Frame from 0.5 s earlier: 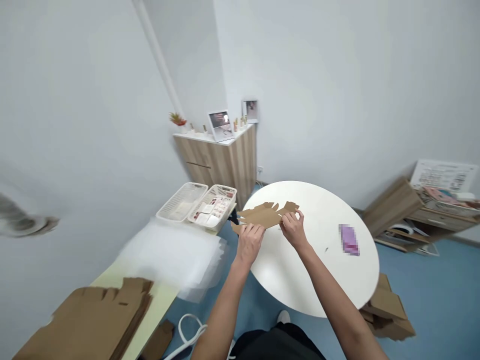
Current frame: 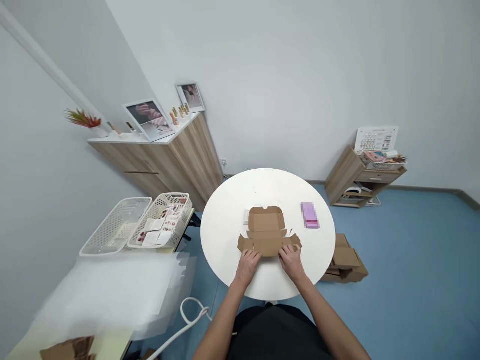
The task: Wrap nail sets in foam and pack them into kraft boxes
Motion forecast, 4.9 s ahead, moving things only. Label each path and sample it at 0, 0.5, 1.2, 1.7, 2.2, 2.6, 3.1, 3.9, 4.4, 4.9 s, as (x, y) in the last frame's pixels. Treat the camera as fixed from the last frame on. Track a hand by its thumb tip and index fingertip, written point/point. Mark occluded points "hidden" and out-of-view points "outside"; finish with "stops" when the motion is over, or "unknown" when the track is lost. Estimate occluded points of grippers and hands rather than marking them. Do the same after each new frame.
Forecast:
left hand: (256, 256)/(263, 256) (262, 268)/(268, 267) (268, 265)/(271, 265) (269, 263)/(271, 266) (270, 264)/(270, 237) stops
right hand: (282, 253)/(280, 255) (278, 266)/(277, 270) (280, 229)/(282, 227) (280, 235)/(280, 236) (279, 236)/(279, 236) (284, 243)/(283, 243) (279, 246)/(280, 245) (287, 253)/(286, 255) (287, 248)/(287, 252) (293, 240)/(288, 249)

